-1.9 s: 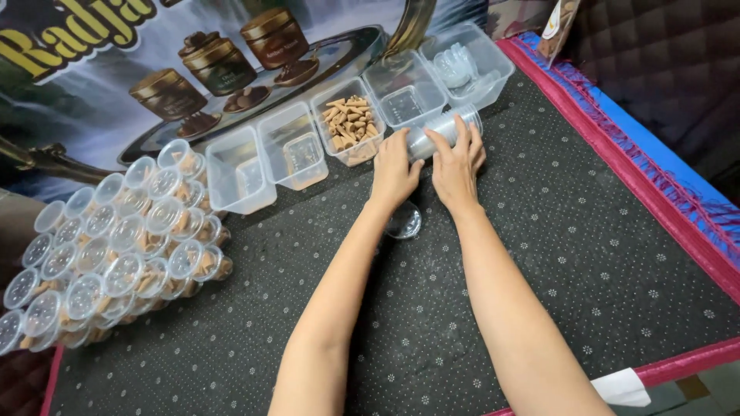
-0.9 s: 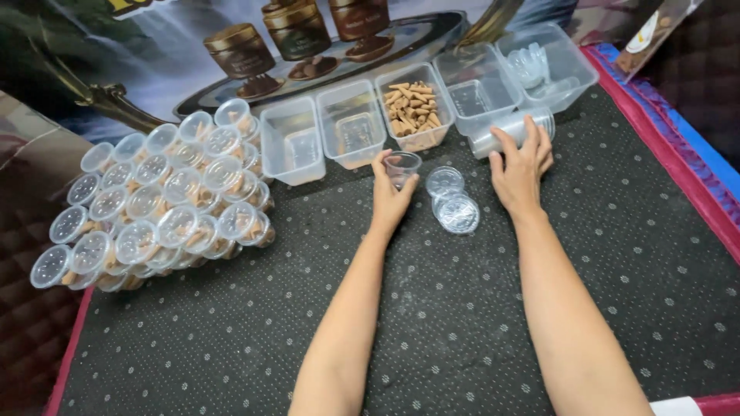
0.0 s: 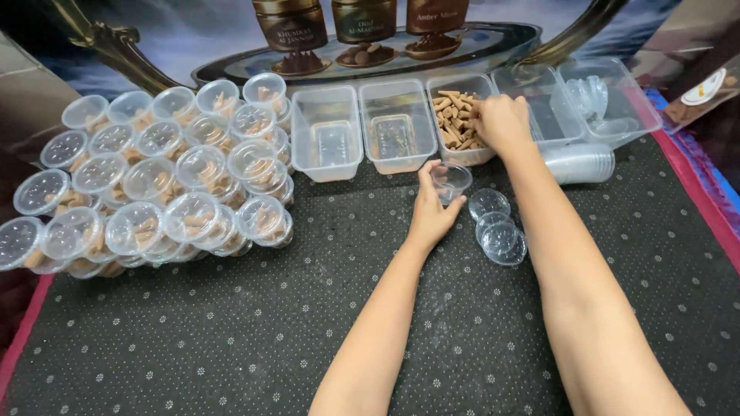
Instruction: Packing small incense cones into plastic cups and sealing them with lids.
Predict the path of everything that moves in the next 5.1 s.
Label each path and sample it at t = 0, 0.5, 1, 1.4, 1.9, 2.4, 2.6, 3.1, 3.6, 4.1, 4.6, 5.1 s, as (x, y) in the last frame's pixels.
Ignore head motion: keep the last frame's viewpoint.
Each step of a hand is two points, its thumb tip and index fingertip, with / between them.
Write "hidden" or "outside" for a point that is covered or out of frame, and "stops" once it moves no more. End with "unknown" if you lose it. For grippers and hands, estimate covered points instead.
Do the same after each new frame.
brown incense cone: hidden hidden hidden hidden hidden hidden hidden hidden hidden hidden (459, 143) (448, 178)
right hand: (476, 126)/(479, 120) (488, 121)/(489, 119) (455, 185)/(459, 183) (455, 149)/(459, 156) (448, 135)/(451, 152) (448, 136)/(450, 153) (447, 136)/(452, 153) (460, 138)/(464, 139) (448, 135)/(452, 152) (448, 136)/(458, 155) (456, 137)/(461, 145) (458, 186)/(457, 184)

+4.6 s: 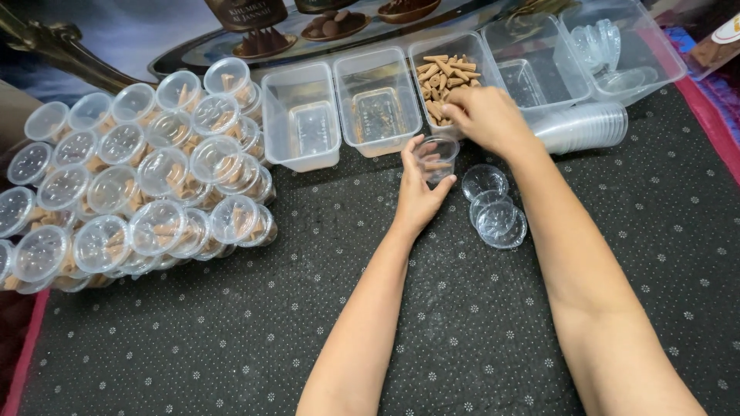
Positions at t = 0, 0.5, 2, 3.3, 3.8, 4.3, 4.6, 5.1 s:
brown incense cone: (445, 114) (436, 154) (439, 169) (441, 169) (438, 167) hidden hidden hidden
right hand: (441, 108)/(449, 116) (447, 162)/(447, 160) (433, 105)/(445, 120) (436, 106)/(446, 124) (447, 123)/(443, 106) (439, 161)/(430, 155) (452, 102)/(447, 107) (435, 106)/(443, 118)

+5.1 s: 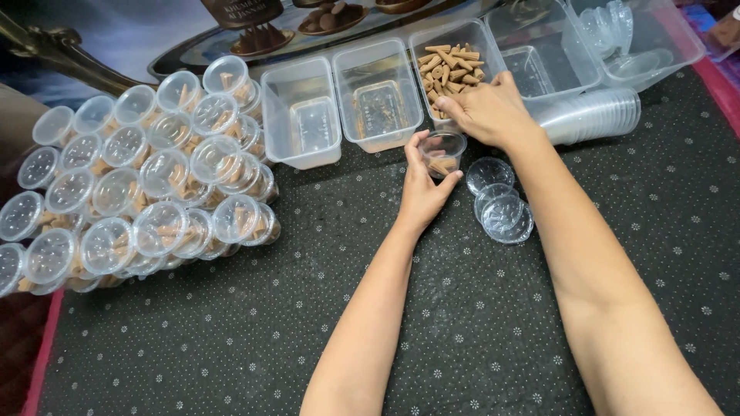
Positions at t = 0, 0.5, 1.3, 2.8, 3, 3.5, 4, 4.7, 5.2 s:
clear plastic cup: (442, 154) (445, 154) (446, 154) (439, 160) (439, 159) (437, 152) (429, 185) (446, 271) (459, 267)
clear round plastic lid: (508, 220) (508, 220) (508, 220) (508, 220) (508, 220) (508, 220) (505, 210) (457, 280) (468, 271)
brown incense cone: hidden hidden hidden hidden (439, 149) (436, 151) (429, 184) hidden hidden
left hand: (459, 172)/(429, 133) (462, 173)/(433, 133) (463, 173)/(435, 133) (460, 172)/(428, 129) (460, 172)/(427, 128) (457, 172)/(420, 134) (446, 205)/(407, 172) (459, 292)/(421, 236) (467, 284)/(452, 240)
right hand: (436, 98)/(446, 111) (436, 99)/(442, 111) (431, 105)/(450, 130) (447, 149)/(446, 146) (446, 157)/(441, 151) (477, 160)/(478, 154) (505, 227)/(507, 208) (456, 250)/(446, 229) (461, 248)/(450, 232)

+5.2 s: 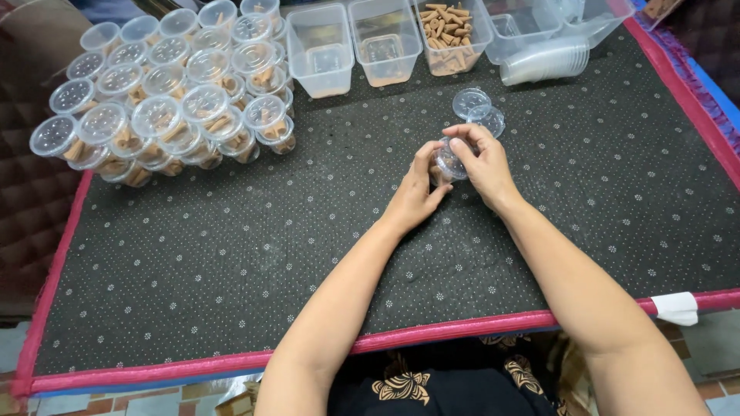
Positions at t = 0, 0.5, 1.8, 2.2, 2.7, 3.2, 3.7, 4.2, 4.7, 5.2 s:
clear plastic cup: (446, 165) (428, 156) (428, 153) (427, 156) (429, 154) (430, 159) (435, 164) (443, 168) stops
clear round plastic lid: (454, 158) (431, 144) (429, 149) (427, 153) (429, 151) (429, 155) (435, 162) (443, 166) stops
left hand: (452, 188)/(441, 144) (444, 174)/(421, 137) (418, 152)/(408, 139) (414, 151)/(399, 135) (420, 153)/(405, 135) (419, 153)/(404, 135) (430, 160)/(415, 138) (438, 165)/(420, 140) (439, 166)/(421, 145) (440, 167)/(425, 147)
right hand: (449, 142)/(441, 131) (449, 143)/(432, 133) (446, 143)/(442, 122) (442, 146)/(437, 123) (441, 146)/(435, 123) (445, 143)/(440, 130) (447, 143)/(446, 138) stops

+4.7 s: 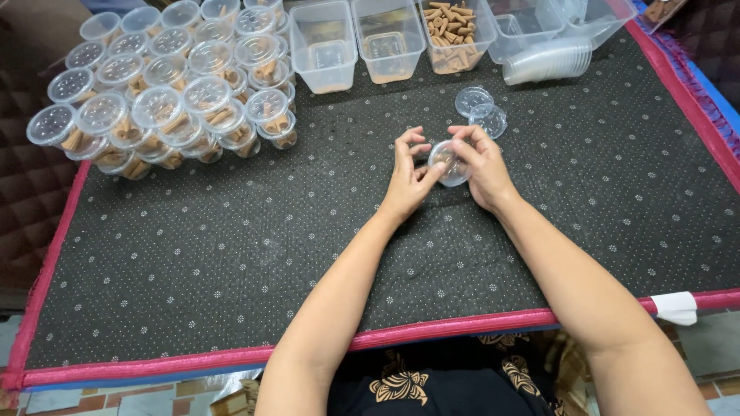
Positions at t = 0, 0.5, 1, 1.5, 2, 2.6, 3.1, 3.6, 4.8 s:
clear plastic cup: (449, 165) (450, 162) (451, 162) (452, 159) (449, 161) (390, 123) (287, 106) (265, 99) (263, 100)
clear round plastic lid: (450, 163) (451, 159) (453, 160) (453, 156) (451, 159) (390, 117) (284, 98) (259, 89) (259, 91)
left hand: (443, 161)/(425, 140) (444, 162)/(429, 142) (441, 159)/(431, 142) (443, 161)/(429, 143) (437, 155)/(425, 139) (387, 148)/(370, 134) (300, 137)/(274, 116) (287, 131)/(256, 113) (336, 139)/(322, 124)
right hand: (450, 142)/(452, 141) (452, 140)/(453, 138) (455, 139)/(456, 140) (458, 137)/(459, 135) (454, 140)/(456, 137) (406, 102)/(408, 100) (303, 81)/(298, 82) (291, 86)/(276, 76) (335, 96)/(319, 99)

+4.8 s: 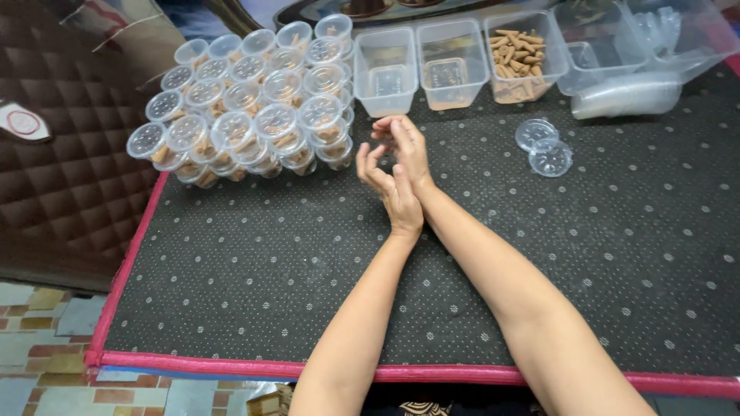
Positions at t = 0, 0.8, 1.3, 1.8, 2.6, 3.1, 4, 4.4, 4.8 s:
clear plastic cup: hidden (602, 103) (594, 102) (598, 109) (578, 102) (517, 117) (505, 120) stops
stack of nested clear cups: (627, 96) (643, 95) (635, 96) (635, 102) stops
left hand: (394, 166)/(382, 150) (508, 119)/(513, 115) (596, 119)/(580, 89) (588, 127)/(587, 95) (582, 113)/(576, 77) (520, 130)/(506, 110) (521, 130)/(491, 104) stops
right hand: (396, 121)/(379, 123) (633, 114)/(641, 93) (625, 115)/(631, 94) (636, 113)/(633, 98) (632, 115)/(631, 95) (577, 115)/(566, 104) (573, 89)/(561, 85) (526, 49)/(520, 46) (524, 63)/(522, 45)

